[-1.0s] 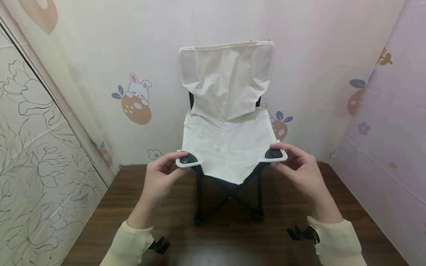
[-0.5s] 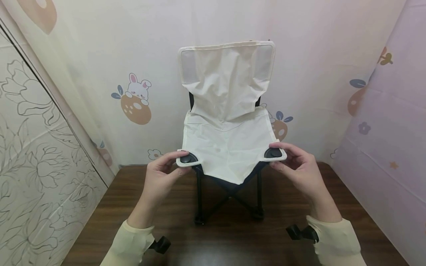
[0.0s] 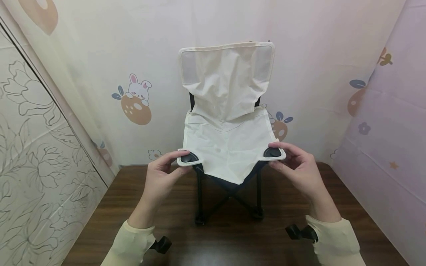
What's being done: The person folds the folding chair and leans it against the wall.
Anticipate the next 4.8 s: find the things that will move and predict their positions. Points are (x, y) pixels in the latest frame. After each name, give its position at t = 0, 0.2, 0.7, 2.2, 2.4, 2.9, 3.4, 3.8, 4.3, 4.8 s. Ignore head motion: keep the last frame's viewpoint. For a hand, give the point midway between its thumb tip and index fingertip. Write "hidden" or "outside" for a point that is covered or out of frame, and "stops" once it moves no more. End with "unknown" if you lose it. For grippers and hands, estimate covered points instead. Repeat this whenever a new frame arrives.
left hand: (195, 161) (195, 161) (196, 159) (197, 157) (197, 157) (198, 155) (199, 154) (199, 153) stops
right hand: (279, 155) (278, 155) (277, 154) (274, 151) (273, 151) (271, 150) (270, 149) (269, 148) (268, 147) (266, 146)

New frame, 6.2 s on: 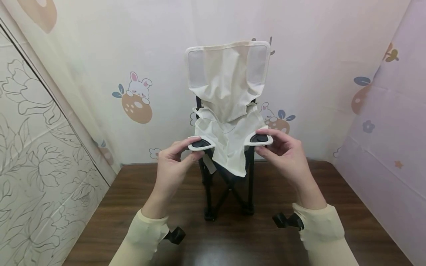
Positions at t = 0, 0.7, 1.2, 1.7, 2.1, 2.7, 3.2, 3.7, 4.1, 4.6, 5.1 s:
left hand: (207, 146) (207, 145) (210, 145) (210, 144) (210, 142) (212, 140) (213, 139) (215, 138) (217, 137) stops
right hand: (264, 142) (262, 141) (262, 140) (260, 139) (257, 138) (255, 137) (254, 137) (252, 136) (250, 136) (247, 135) (245, 135)

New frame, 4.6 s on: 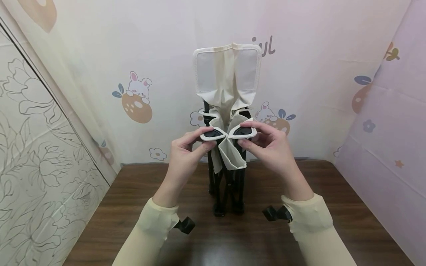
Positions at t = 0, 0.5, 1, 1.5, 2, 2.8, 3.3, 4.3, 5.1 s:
left hand: (220, 136) (221, 135) (222, 133) (224, 134) (223, 133) (217, 133) (205, 145) (215, 189) (222, 205)
right hand: (249, 136) (246, 135) (244, 134) (244, 135) (243, 134) (250, 133) (260, 151) (248, 196) (248, 206)

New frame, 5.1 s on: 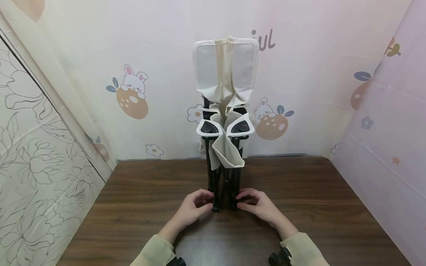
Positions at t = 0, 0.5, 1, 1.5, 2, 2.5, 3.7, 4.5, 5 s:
white folding chair with black frame: (225, 123) (225, 123) (225, 123) (225, 122) (225, 122) (225, 122) (226, 122) (225, 117) (225, 114)

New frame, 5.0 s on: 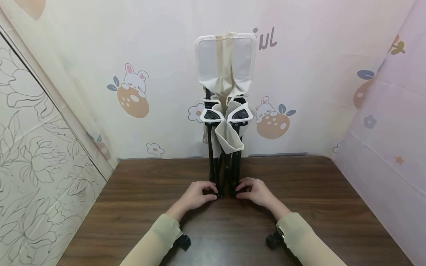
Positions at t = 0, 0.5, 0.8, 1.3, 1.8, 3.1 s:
left hand: (223, 196) (223, 193) (224, 192) (224, 189) (224, 186) (224, 185)
right hand: (244, 194) (243, 191) (244, 190) (243, 187) (242, 184) (243, 184)

